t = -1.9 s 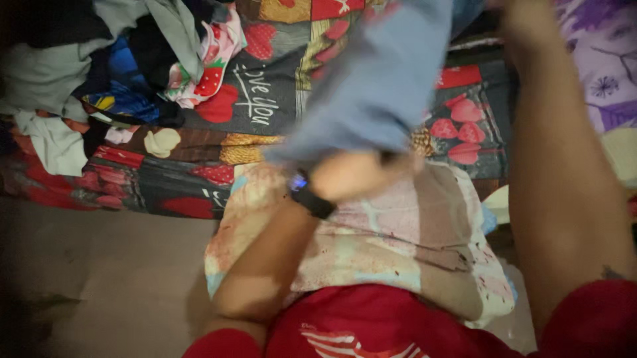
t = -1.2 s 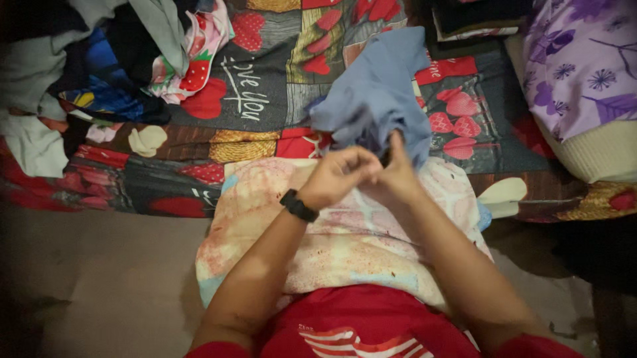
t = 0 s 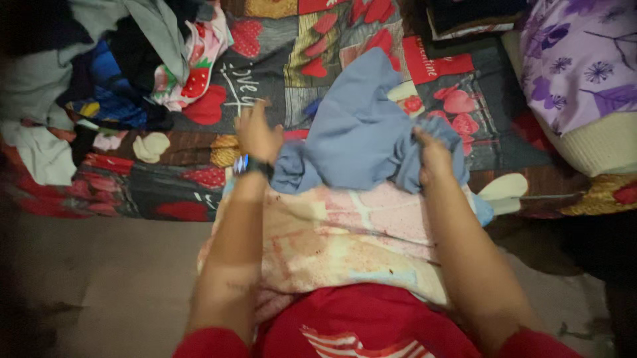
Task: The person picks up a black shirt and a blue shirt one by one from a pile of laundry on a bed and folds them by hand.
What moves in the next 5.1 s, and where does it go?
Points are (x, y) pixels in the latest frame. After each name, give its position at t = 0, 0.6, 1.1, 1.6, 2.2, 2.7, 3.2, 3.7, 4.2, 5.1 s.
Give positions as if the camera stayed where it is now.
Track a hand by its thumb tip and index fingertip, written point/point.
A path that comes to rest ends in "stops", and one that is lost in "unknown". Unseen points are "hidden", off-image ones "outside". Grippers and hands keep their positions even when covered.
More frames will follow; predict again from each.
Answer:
blue shirt: (363, 134) (358, 135) (359, 132) (370, 35) (312, 124) (294, 130) (291, 127) (283, 129) (291, 112) outside
left hand: (284, 123)/(271, 103) (313, 174)/(290, 169) (294, 146)/(283, 144) (157, 37)/(144, 31) (314, 197)/(305, 187) (278, 181)/(273, 192) (244, 168)/(242, 174) (210, 159)/(211, 159) (163, 159)/(164, 148) (140, 26)/(146, 19)
right hand: (422, 123)/(415, 122) (407, 137)/(411, 130) (417, 129)/(419, 126) (530, 37)/(548, 6) (441, 146)/(421, 133) (336, 185)/(338, 163) (320, 208)/(320, 204) (306, 206)/(299, 195) (464, 120)/(457, 121) (500, 3)/outside

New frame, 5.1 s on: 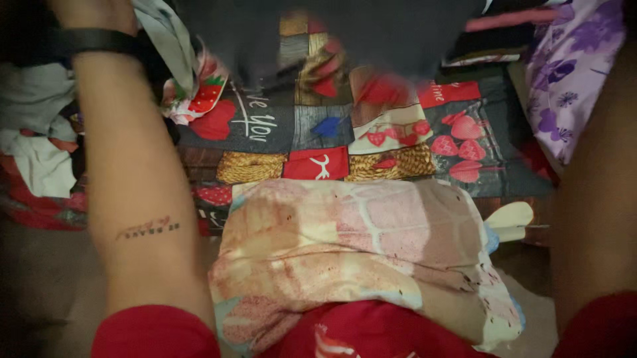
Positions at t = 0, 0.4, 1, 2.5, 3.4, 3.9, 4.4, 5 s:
blue shirt: (343, 20) (332, 100) (340, 120) (338, 117) (340, 124) (347, 123) (340, 133) (336, 132)
left hand: (166, 45)/(172, 39) (216, 118)/(209, 124) (343, 176)/(336, 155) (234, 137)/(227, 131) (236, 159)/(230, 145) (344, 161)/(335, 140) (272, 161)/(264, 139) (229, 177)/(226, 182)
right hand: (525, 45)/(530, 40) (488, 155)/(489, 153) (355, 185)/(352, 155) (478, 143)/(473, 141) (467, 151)/(470, 134) (362, 172)/(364, 146) (435, 149)/(453, 132) (323, 171)/(325, 142)

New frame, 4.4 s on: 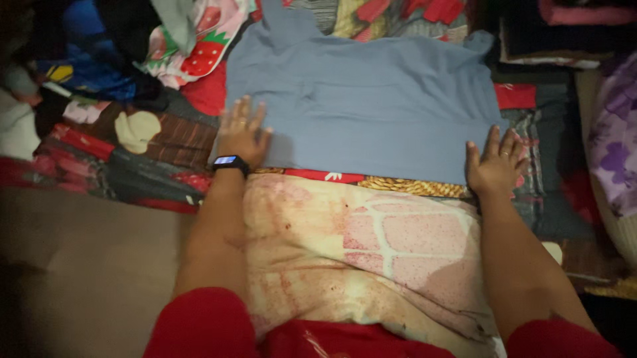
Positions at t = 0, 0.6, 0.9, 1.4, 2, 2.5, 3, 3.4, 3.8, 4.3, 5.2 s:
blue shirt: (358, 107) (354, 110) (345, 103) (342, 91) (339, 101) (356, 106) (356, 102) (363, 96) (365, 96) (396, 84) (375, 123)
left hand: (270, 131)/(262, 101) (214, 147)/(211, 152) (214, 134)/(212, 131) (259, 142)/(259, 122) (259, 150)/(255, 137) (236, 125)/(224, 119) (249, 132)/(238, 111) (313, 91)/(314, 70) (329, 29)/(339, 10) (304, 5)/(310, 3) (279, 151)/(286, 139)
right hand: (469, 145)/(497, 127) (330, 153)/(337, 116) (305, 159)/(312, 123) (274, 76)/(279, 47) (300, 111)/(310, 117) (322, 131)/(321, 142) (309, 145)/(317, 149) (431, 79)/(427, 77) (495, 29)/(497, 13) (588, 7)/(577, 23) (514, 150)/(527, 135)

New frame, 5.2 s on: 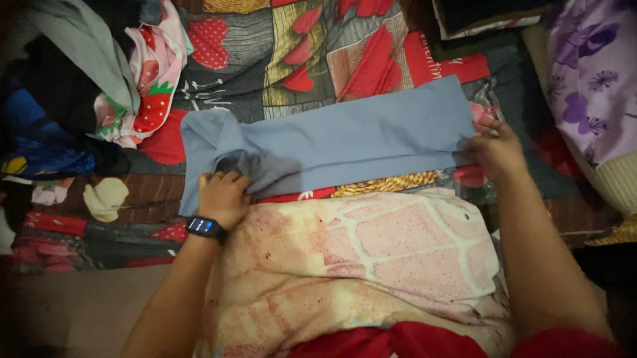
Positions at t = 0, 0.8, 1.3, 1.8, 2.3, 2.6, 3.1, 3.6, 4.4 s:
blue shirt: (333, 144) (341, 138) (347, 143) (342, 141) (318, 146) (319, 157) (302, 157) (315, 149) (296, 156)
left hand: (248, 195)/(252, 182) (328, 143)/(311, 116) (329, 142)/(309, 117) (325, 141)/(306, 116) (262, 144)/(224, 111) (223, 179)/(216, 173) (207, 128)/(202, 140) (214, 125)/(199, 123) (206, 186)/(202, 173)
right hand: (475, 136)/(484, 118) (397, 116)/(416, 88) (492, 76)/(499, 83) (369, 161)/(359, 130) (418, 117)/(440, 93) (302, 179)/(292, 144) (245, 207)/(226, 198) (233, 185)/(247, 179) (276, 195)/(263, 175)

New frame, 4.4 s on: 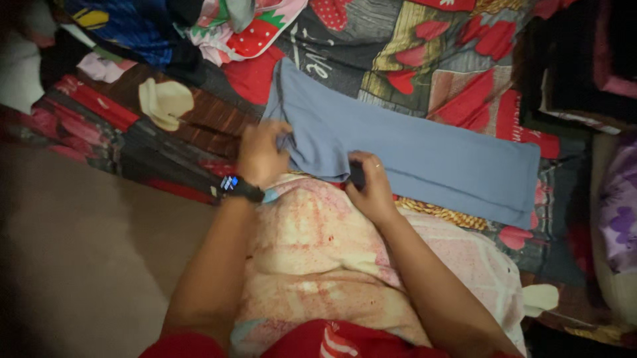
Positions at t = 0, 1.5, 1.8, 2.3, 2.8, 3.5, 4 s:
blue shirt: (398, 154) (402, 153) (405, 156) (396, 150) (406, 147) (375, 139) (374, 136)
left hand: (282, 140)/(287, 126) (295, 102)/(286, 84) (317, 101)/(305, 75) (367, 118)/(355, 90) (397, 134)/(411, 141) (400, 154)/(386, 132) (406, 141)/(395, 126)
right hand: (351, 182)/(352, 157) (354, 131)/(359, 134) (351, 139)/(361, 133) (499, 159)/(533, 150) (487, 157)/(501, 143) (435, 150)/(470, 133) (456, 147)/(468, 146)

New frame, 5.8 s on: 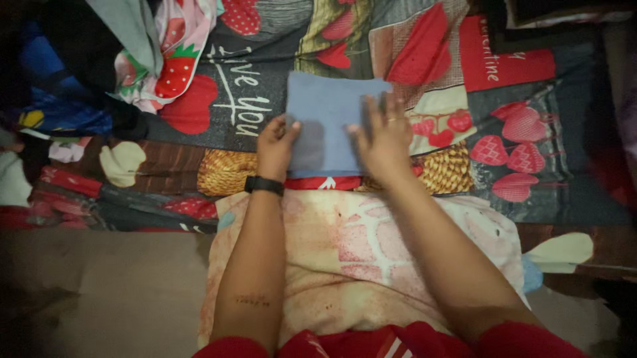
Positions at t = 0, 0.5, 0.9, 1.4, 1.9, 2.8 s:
blue shirt: (333, 126) (342, 128) (332, 37) (350, 130) (353, 127) outside
left hand: (297, 126)/(295, 118) (298, 145)/(288, 132) (294, 123)/(296, 111) (318, 132)/(319, 133) (335, 145)/(329, 132) outside
right hand: (352, 125)/(370, 93) (369, 128)/(398, 100) (372, 90)/(370, 48) (341, 152)/(352, 114) (378, 144)/(370, 144) outside

